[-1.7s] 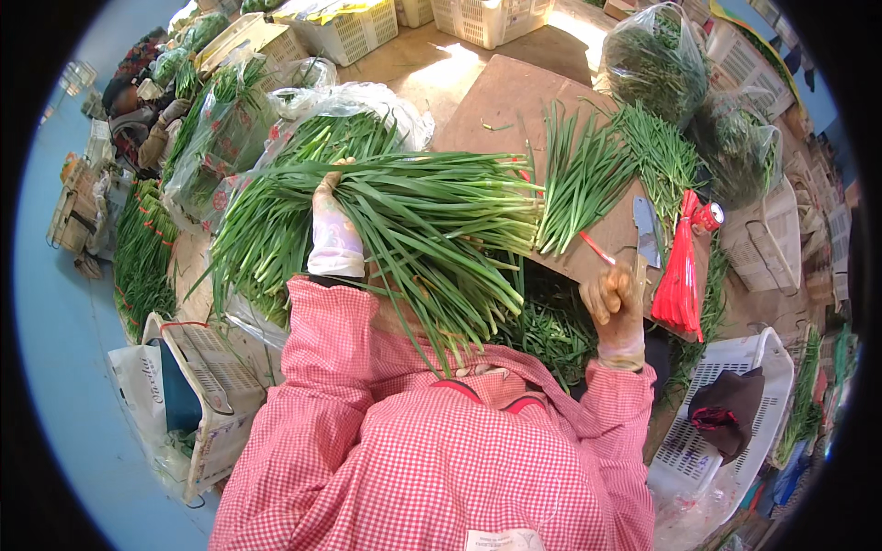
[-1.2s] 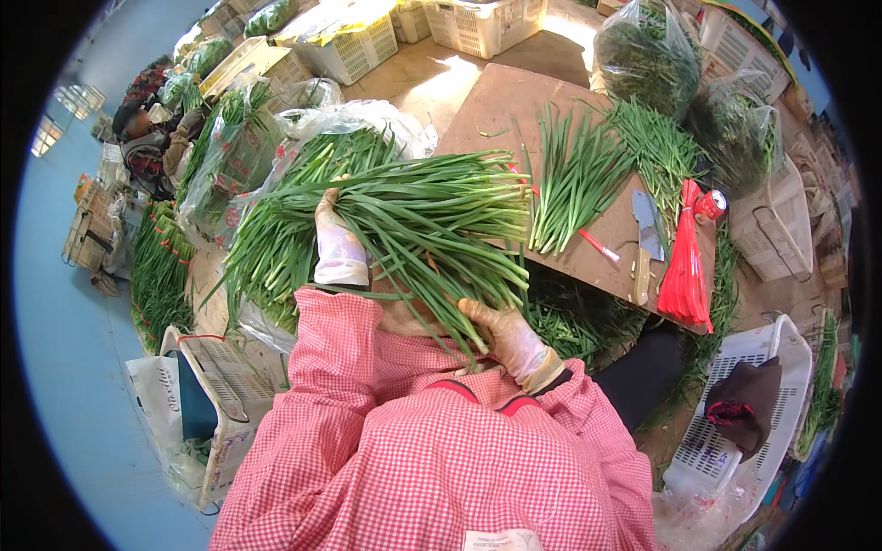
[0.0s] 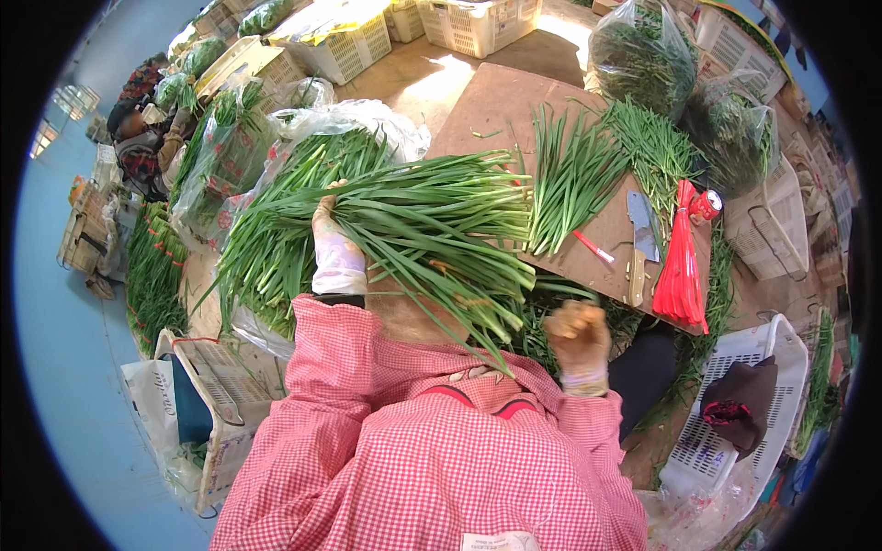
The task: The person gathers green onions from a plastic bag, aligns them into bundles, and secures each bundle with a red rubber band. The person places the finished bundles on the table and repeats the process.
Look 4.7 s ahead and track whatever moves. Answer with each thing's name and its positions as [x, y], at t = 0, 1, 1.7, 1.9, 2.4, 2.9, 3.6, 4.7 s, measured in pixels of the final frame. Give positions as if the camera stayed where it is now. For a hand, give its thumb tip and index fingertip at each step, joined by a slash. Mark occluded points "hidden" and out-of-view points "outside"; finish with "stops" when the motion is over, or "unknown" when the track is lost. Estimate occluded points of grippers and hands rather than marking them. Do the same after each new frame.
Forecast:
right hand: [587, 312]/[579, 316] [443, 281]/[440, 263] [601, 330]/[591, 319] [551, 330]/[553, 315] [522, 319]/[536, 299] [483, 293]/[477, 280] [504, 289]/[498, 281] [541, 343]/[535, 346]

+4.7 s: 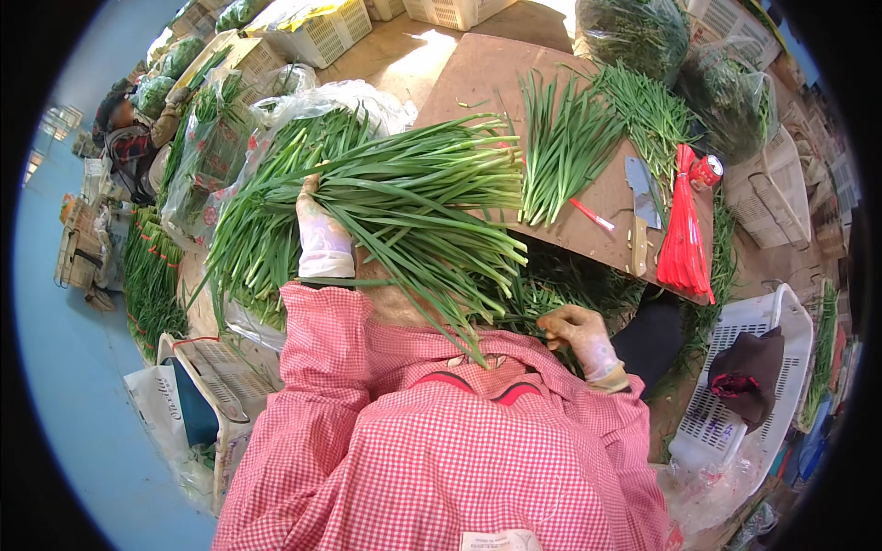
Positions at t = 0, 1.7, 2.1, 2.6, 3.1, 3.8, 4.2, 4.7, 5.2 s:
bunch of green onions: [383, 200] [383, 194] [384, 194] [379, 195] [364, 200] [367, 200] [387, 202] [387, 236] [388, 228]
right hand: [542, 319]/[536, 322] [544, 322]/[538, 308] [493, 366]/[485, 342] [574, 356]/[579, 349] [464, 304]/[441, 262] [506, 307]/[496, 301] [511, 293]/[516, 253] [526, 297]/[516, 292] [482, 263]/[472, 259]

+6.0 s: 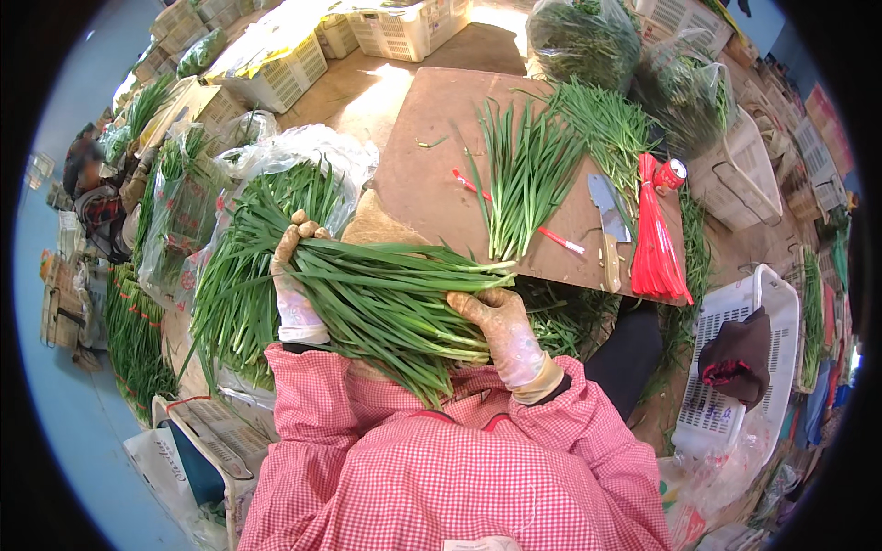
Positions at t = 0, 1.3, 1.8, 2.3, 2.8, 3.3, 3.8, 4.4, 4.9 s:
bunch of green onions: [365, 289] [364, 293] [371, 293] [381, 270] [368, 262] [365, 267] [370, 278] [374, 285] [374, 277]
left hand: [292, 231]/[297, 217] [295, 225]/[304, 213] [291, 212]/[310, 198] [300, 181]/[332, 171] [288, 215]/[298, 211] [290, 217]/[297, 209] [296, 224]/[300, 211] [298, 221]/[304, 209] [300, 217]/[304, 218]
right hand: [448, 300]/[443, 295] [482, 340]/[487, 324] [466, 314]/[468, 298] [499, 318]/[491, 286] [545, 287]/[538, 278] [469, 319]/[464, 292] [441, 365]/[434, 288] [495, 309]/[490, 292] [510, 331]/[499, 328]

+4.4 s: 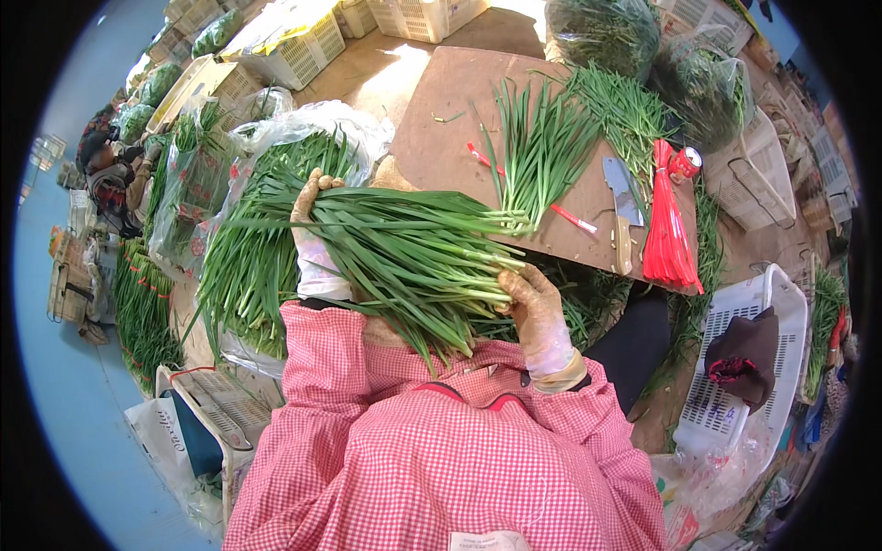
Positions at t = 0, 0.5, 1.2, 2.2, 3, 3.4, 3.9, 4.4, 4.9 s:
right hand: [504, 278]/[500, 262] [519, 301]/[507, 299] [499, 339]/[491, 337] [526, 313]/[511, 321] [451, 330]/[448, 305] [516, 301]/[510, 286] [457, 287]/[459, 268] [603, 331]/[602, 320] [509, 262]/[503, 257]

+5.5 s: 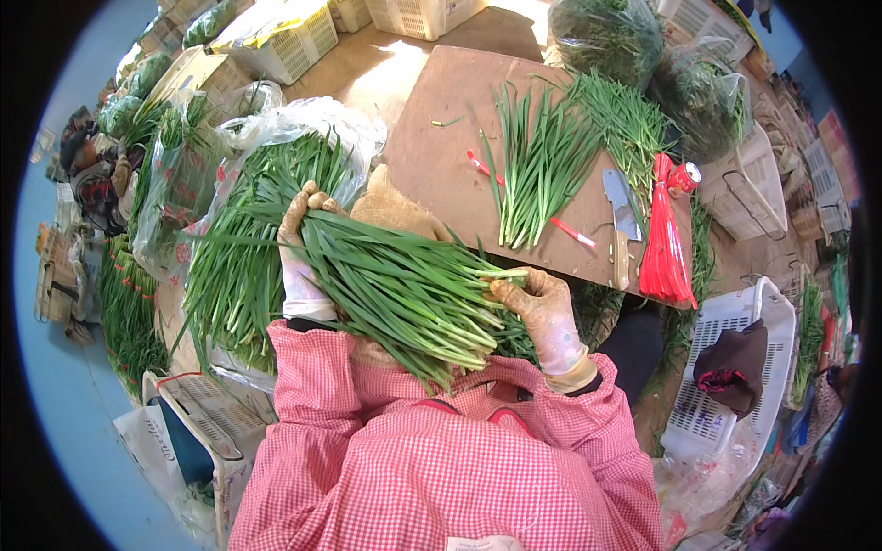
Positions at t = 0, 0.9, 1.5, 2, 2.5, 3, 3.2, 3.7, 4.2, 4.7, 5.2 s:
bunch of green onions: [372, 278] [373, 265] [649, 120] [649, 307] [648, 332] [646, 335] [647, 334] [639, 335] [635, 333] [646, 350] [645, 354]
left hand: [301, 198]/[308, 188] [299, 185]/[310, 177] [666, 180]/[656, 147] [693, 246]/[701, 194] [547, 314]/[555, 307] [568, 332]/[566, 321] [571, 330]/[568, 305] [574, 337]/[572, 324] [558, 322]/[558, 314] [596, 316]/[599, 298] [583, 298]/[582, 304]
right hand: [493, 285]/[487, 278] [527, 281]/[519, 275] [613, 191]/[625, 156] [694, 295]/[693, 267] [694, 329]/[694, 301] [693, 333]/[694, 303] [692, 335]/[693, 300] [682, 330]/[684, 294] [685, 334]/[686, 298] [688, 343]/[689, 300] [694, 347]/[696, 317]

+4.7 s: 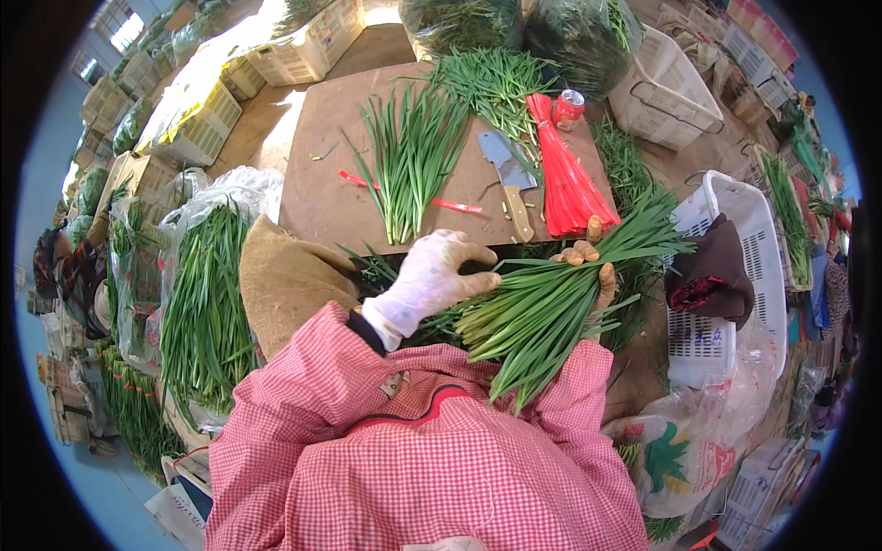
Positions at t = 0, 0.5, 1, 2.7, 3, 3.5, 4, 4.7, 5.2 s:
bunch of green onions: [562, 292] [568, 296] [565, 295] [591, 288] [591, 284] [587, 280] [579, 268] [586, 273] [587, 277]
left hand: [484, 276]/[484, 258] [463, 263]/[469, 269] [490, 277]/[501, 253] [489, 337]/[491, 306] [535, 324]/[511, 306] [528, 305]/[501, 304] [511, 304]/[501, 297] [506, 324]/[501, 325] [500, 342]/[494, 346]
right hand: [609, 268]/[593, 222] [626, 269]/[613, 237] [611, 268]/[594, 227] [645, 270]/[639, 246] [645, 266]/[640, 243] [639, 261]/[634, 239] [631, 254]/[620, 227] [637, 251]/[635, 229] [640, 255]/[635, 230]

